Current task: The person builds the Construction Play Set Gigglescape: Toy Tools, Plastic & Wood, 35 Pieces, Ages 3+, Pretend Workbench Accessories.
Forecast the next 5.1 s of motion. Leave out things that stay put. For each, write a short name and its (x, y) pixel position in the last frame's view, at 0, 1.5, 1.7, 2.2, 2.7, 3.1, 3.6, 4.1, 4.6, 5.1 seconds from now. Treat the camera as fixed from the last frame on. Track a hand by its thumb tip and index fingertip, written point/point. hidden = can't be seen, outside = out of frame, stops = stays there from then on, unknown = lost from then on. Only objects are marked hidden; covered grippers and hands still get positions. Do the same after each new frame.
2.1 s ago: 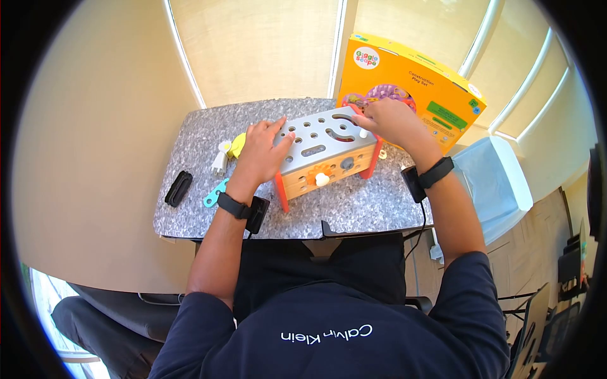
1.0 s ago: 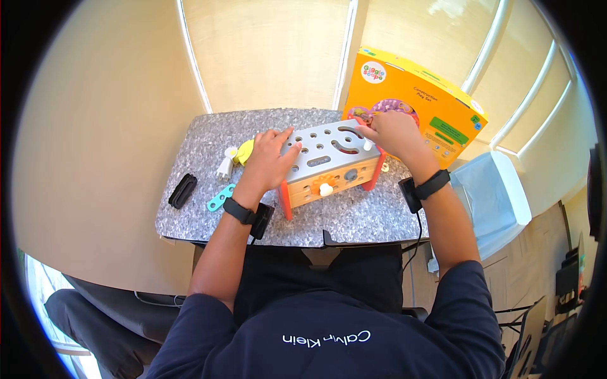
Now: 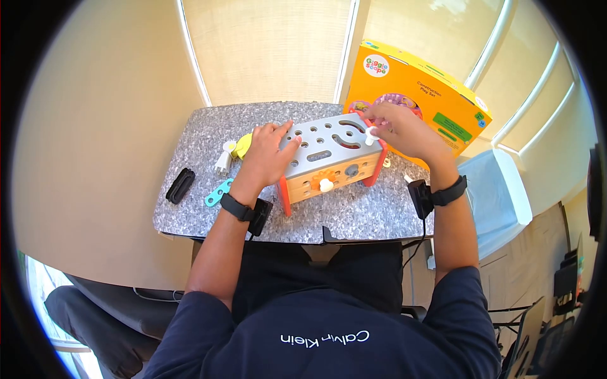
toy workbench: (329, 158) (327, 160) (327, 160) (325, 158) (321, 160) (321, 160) (323, 160) (323, 160) (310, 173) (310, 173)
white toy bolt: (371, 135) (370, 137) (370, 136) (371, 136) (368, 137) (365, 138) (366, 137) (367, 135) (315, 135) (279, 131)
left hand: (298, 138)/(288, 122) (277, 138)/(284, 126) (274, 140)/(286, 128) (273, 140)/(286, 118) (269, 135)/(279, 121) (269, 136)/(279, 122) (268, 136)/(277, 121) (266, 137)/(272, 117) (315, 139)/(304, 112) (273, 132)/(271, 120)
right hand: (370, 124)/(370, 118) (377, 129)/(371, 125) (376, 131)/(372, 126) (367, 141)/(366, 129) (365, 140)/(366, 131) (363, 139)/(364, 129) (368, 139)/(367, 131) (370, 138)/(365, 130) (323, 140)/(305, 119) (298, 142)/(288, 107)

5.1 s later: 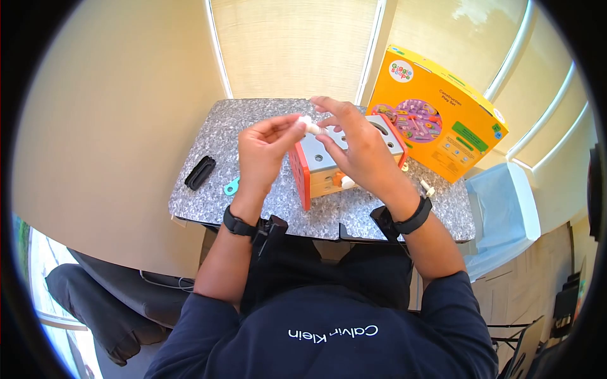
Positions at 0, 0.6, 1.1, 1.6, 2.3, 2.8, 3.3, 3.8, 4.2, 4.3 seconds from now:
toy workbench: (340, 159) (346, 157) (348, 154) (349, 147) (330, 132) (340, 128) (340, 136) (343, 138) stops
white toy bolt: (309, 125) (280, 147) (290, 145) hidden hidden (329, 154) (326, 162) stops
white toy nut: (405, 167) (405, 167) (405, 167) (405, 167) (403, 167) (397, 161) (359, 161) (327, 161) stops
left hand: (302, 125)/(301, 114) (271, 144)/(274, 142) (329, 193)/(292, 141) (307, 178)/(293, 135) (280, 163)/(286, 135) (286, 163)/(307, 146) (291, 168)/(313, 154) (295, 171)/(315, 155) stops
right hand: (327, 136)/(321, 102) (391, 144)/(403, 138) (391, 176)/(392, 159) (402, 155)/(405, 134) (406, 165)/(404, 163) (398, 162)/(400, 156) (341, 165)/(336, 157) (332, 164)/(330, 156) stops

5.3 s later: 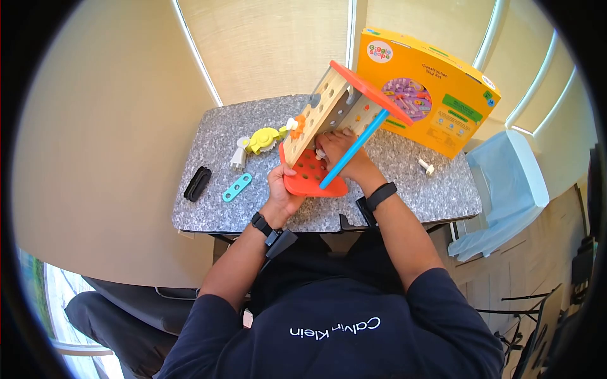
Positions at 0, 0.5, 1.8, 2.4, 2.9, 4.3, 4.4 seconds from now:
toy workbench: (335, 128) (335, 128) (342, 127) (341, 127) (343, 126) stops
left hand: (291, 167)/(308, 149) (291, 167)/(307, 150) (300, 164)/(314, 147) (300, 163)/(315, 148) (302, 161)/(318, 147) (304, 155)/(317, 145) (304, 155)/(317, 145)

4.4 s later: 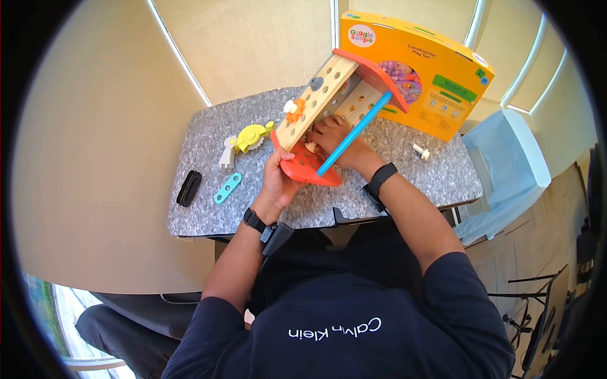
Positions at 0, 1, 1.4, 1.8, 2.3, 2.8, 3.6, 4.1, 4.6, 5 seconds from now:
toy workbench: (332, 115) (331, 116) (330, 117) (327, 120) (323, 120) (301, 106) (322, 140) (329, 145) stops
white toy bolt: hidden hidden hidden hidden (309, 147) hidden hidden (262, 147) hidden hidden
left hand: (290, 150)/(303, 138) (290, 155)/(304, 138) (288, 156)/(303, 139) (284, 160)/(301, 142) (281, 162)/(297, 141) (261, 162)/(255, 121) (285, 182)/(256, 129) (291, 172)/(245, 139) (285, 150)/(262, 118) (294, 154)/(291, 128)
right hand: (317, 144)/(314, 137) (318, 146)/(310, 138) (313, 145)/(310, 138) (313, 146)/(305, 141) (330, 157)/(328, 145) (387, 117)/(384, 93) (364, 127)/(379, 109) (369, 126)/(383, 105) (419, 153)/(420, 141) (419, 153)/(416, 143)

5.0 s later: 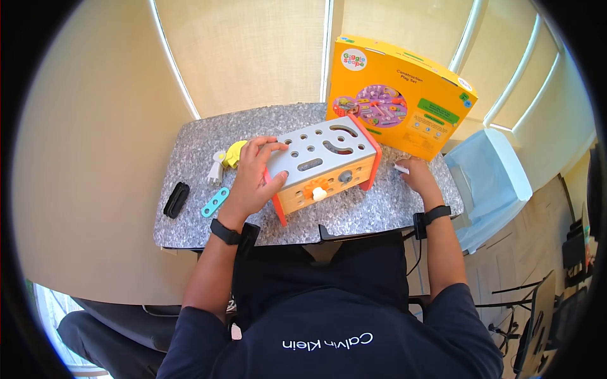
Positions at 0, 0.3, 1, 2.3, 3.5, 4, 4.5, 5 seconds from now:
white toy bolt: (402, 169) (406, 144) (363, 140) stops
right hand: (402, 173)/(400, 163) (406, 152)/(408, 142) (370, 138)/(365, 129) (364, 133)/(361, 124) (350, 127)/(372, 126) (355, 131)/(366, 126) (365, 132)/(362, 127) (353, 126)/(361, 122)

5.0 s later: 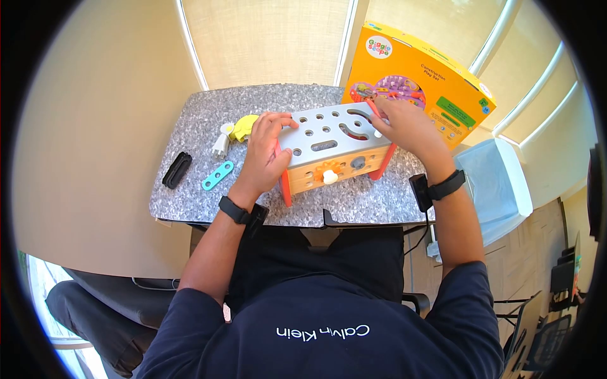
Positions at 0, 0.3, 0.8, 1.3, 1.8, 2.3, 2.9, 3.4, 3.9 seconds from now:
right hand: (373, 112)/(382, 110) (372, 108)/(386, 112) (378, 123)/(390, 119) (376, 128)/(384, 120) (380, 121)/(381, 115) (377, 120)/(388, 116) (381, 124)/(376, 114) (339, 153)/(339, 141) (339, 151)/(340, 141)

